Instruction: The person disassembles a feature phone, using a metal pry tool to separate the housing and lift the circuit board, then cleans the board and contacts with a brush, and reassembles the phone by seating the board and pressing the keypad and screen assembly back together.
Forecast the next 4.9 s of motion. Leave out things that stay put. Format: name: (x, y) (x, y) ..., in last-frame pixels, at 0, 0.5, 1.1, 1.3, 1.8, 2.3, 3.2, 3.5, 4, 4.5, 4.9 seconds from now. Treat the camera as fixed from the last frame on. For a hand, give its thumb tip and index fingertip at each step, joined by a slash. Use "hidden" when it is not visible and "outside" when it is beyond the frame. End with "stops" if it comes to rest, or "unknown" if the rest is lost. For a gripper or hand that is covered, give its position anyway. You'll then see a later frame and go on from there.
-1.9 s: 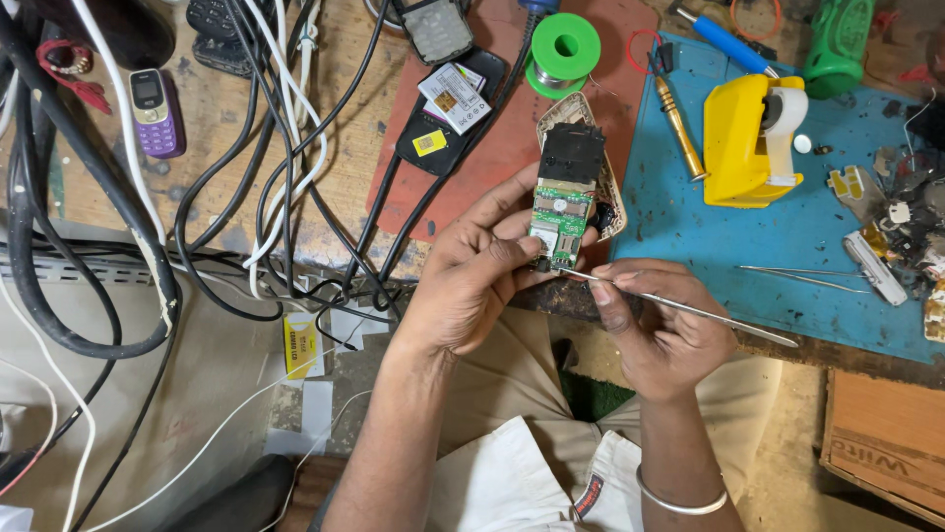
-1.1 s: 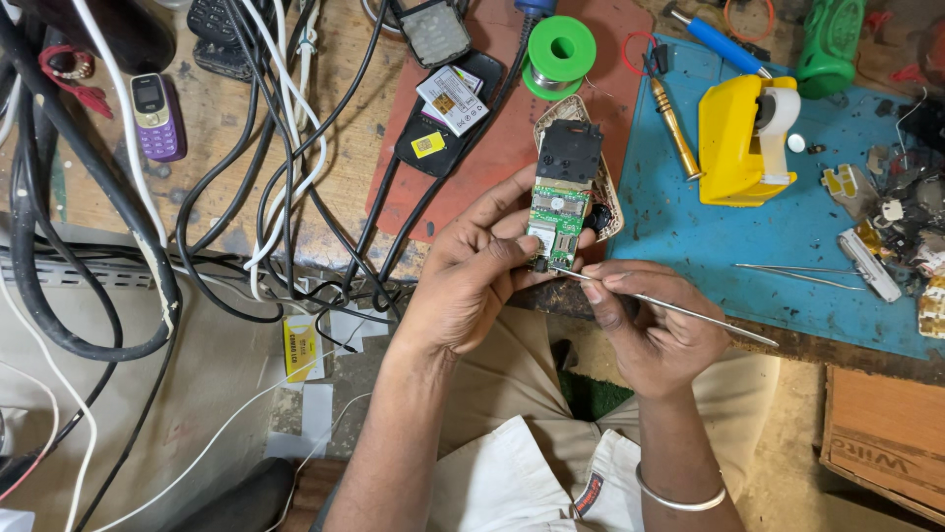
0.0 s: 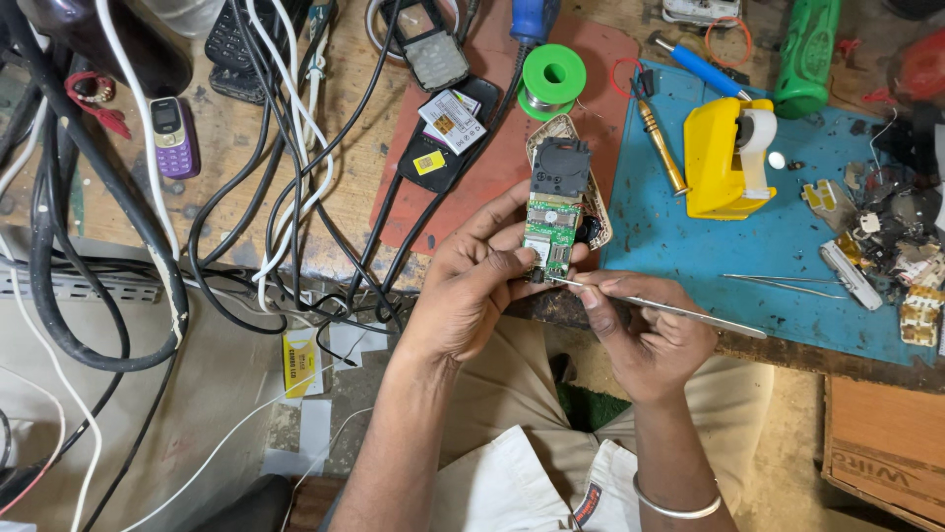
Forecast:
green phone circuit board with screen: (555, 210) (553, 210) (553, 207) (555, 210) (549, 210) (517, 199) (534, 204) (537, 205) (543, 208) stops
flat metal pry tool: (660, 306) (657, 298) (660, 300) (655, 302) (644, 303) (640, 309) (645, 310) (637, 308) stops
left hand: (529, 253)/(536, 183) (529, 248)/(535, 183) (531, 251)/(537, 183) (532, 251)/(537, 183) (533, 244)/(537, 181) (503, 240)/(505, 173) (517, 238)/(518, 174) (521, 246)/(516, 182) (529, 247)/(524, 182) stops
right hand: (593, 295)/(611, 284) (590, 289)/(607, 275) (594, 289)/(610, 278) (591, 293)/(606, 280) (585, 293)/(599, 281) (596, 297)/(609, 287) (581, 298)/(590, 282) stops

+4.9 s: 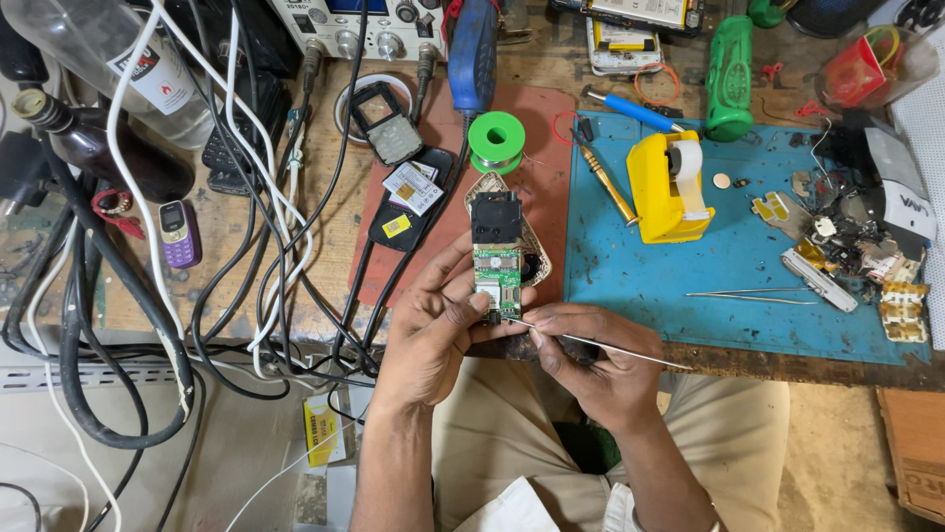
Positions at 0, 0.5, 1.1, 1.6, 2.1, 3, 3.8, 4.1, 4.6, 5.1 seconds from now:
flat metal pry tool: (601, 344) (596, 348) (596, 346) (596, 347) (595, 348) (607, 348) (638, 344) (645, 335) (641, 333) (638, 333)
right hand: (542, 338)/(545, 323) (539, 340)/(544, 327) (537, 338)/(542, 324) (537, 339)/(542, 325) (537, 340)/(542, 327) (541, 338)/(548, 329) (569, 332)/(576, 321) (579, 320)/(587, 307) (571, 321)/(581, 306) (569, 322)/(576, 309)

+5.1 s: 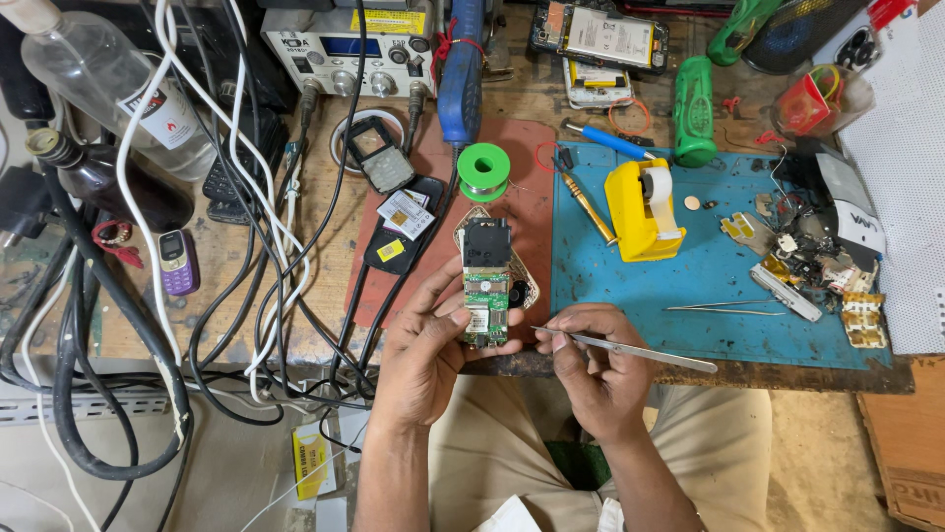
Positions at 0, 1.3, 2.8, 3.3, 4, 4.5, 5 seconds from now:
flat metal pry tool: (625, 347) (667, 323) (582, 255) stops
LAVA plastic packet: (852, 205) (852, 205) (852, 205) (852, 205) (852, 205) (858, 184) hidden
right hand: (560, 339)/(566, 327) (600, 317)/(598, 284) (584, 299)/(596, 283) (658, 251)/(668, 239) (718, 163)/(722, 143) (840, 230)/(860, 221) (944, 212)/outside

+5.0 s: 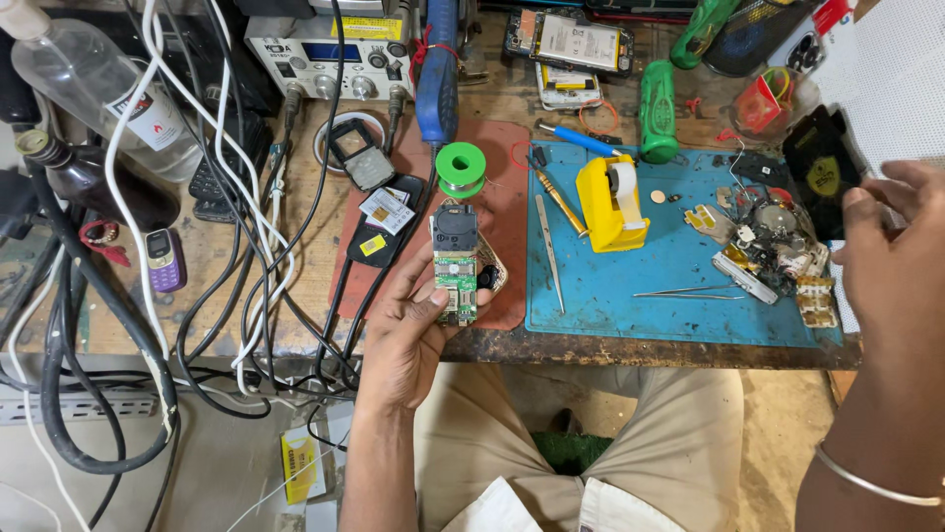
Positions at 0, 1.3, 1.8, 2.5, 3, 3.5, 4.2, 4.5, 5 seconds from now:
green phone circuit board with screen: (455, 265) hidden (453, 293) (456, 273) (451, 265) (449, 264) (449, 264) (448, 264) (441, 265)
white toothbrush: hidden hidden (315, 77) (536, 342) (541, 325) (559, 325) (511, 322) (504, 319) (513, 311)
left hand: (441, 289)/(439, 242) (435, 299)/(439, 260) (443, 293)/(443, 248) (448, 292)/(455, 261) (449, 286)/(447, 256) (447, 284)/(444, 255) (447, 283)/(441, 252) stops
right hand: (862, 197)/(897, 169) (277, 162)/(281, 158) (332, 137)/(345, 100) (532, 354)/(525, 327) (523, 345)/(517, 314) (527, 331)/(549, 320) (473, 332)/(516, 321) (466, 328)/(507, 319) (470, 321)/(512, 312)

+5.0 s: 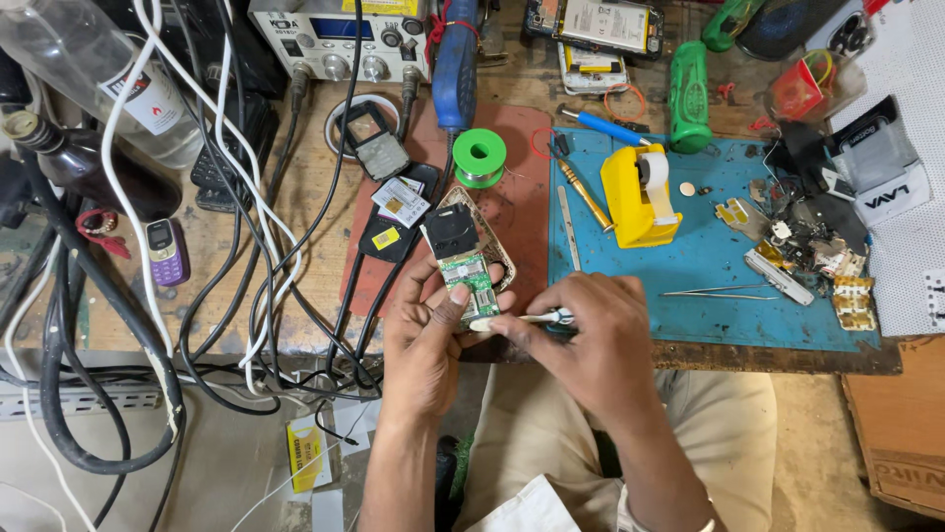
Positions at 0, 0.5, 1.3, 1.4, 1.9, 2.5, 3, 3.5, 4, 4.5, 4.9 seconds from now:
white toothbrush: (542, 318) (558, 316) (566, 315) (551, 318) (528, 323) (559, 315) (545, 331) (540, 325) (551, 321) (619, 286) (593, 259)
right hand: (496, 328)/(540, 319) (508, 326)/(553, 317) (518, 325)/(562, 315) (504, 331)/(553, 319) (484, 337)/(532, 322) (512, 325)/(558, 313) (515, 346)/(558, 333) (510, 339)/(550, 328) (517, 334)/(557, 326) (603, 295)/(622, 286) (583, 290)/(594, 271)

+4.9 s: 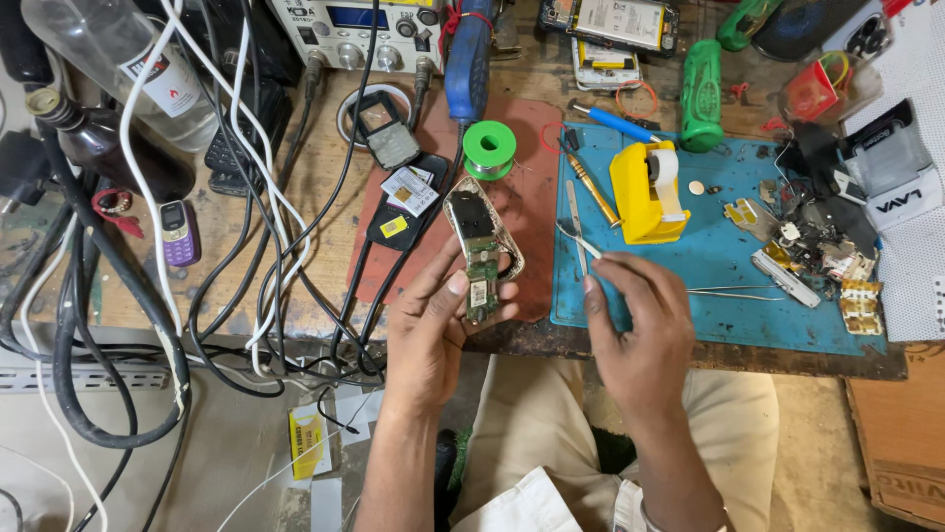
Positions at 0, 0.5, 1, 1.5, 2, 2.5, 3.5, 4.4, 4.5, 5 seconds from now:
green phone circuit board with screen: (477, 254) (519, 273) (528, 268) (506, 273) (506, 273) (508, 274) (508, 296) (518, 296) (520, 298) (512, 331)
beige phone housing frame: (499, 231) (499, 231) (480, 228) (460, 231) (461, 234) (463, 233) (464, 242) (465, 249) stops
left hand: (459, 279)/(466, 234) (497, 295)/(484, 245) (477, 285)/(483, 280) (497, 304)/(504, 283) (501, 304)/(504, 284) (501, 304)/(505, 284) (492, 315)/(499, 298) (496, 309)/(506, 293) (498, 312)/(506, 295) (495, 344)/(499, 327)
right hand: (587, 286)/(598, 267) (509, 316)/(516, 279) (539, 294)/(533, 264) (526, 303)/(524, 258) (538, 308)/(546, 267) (565, 295)/(558, 265) (525, 333)/(527, 291) (553, 302)/(565, 288) (567, 294)/(577, 277) (574, 239)/(560, 228)

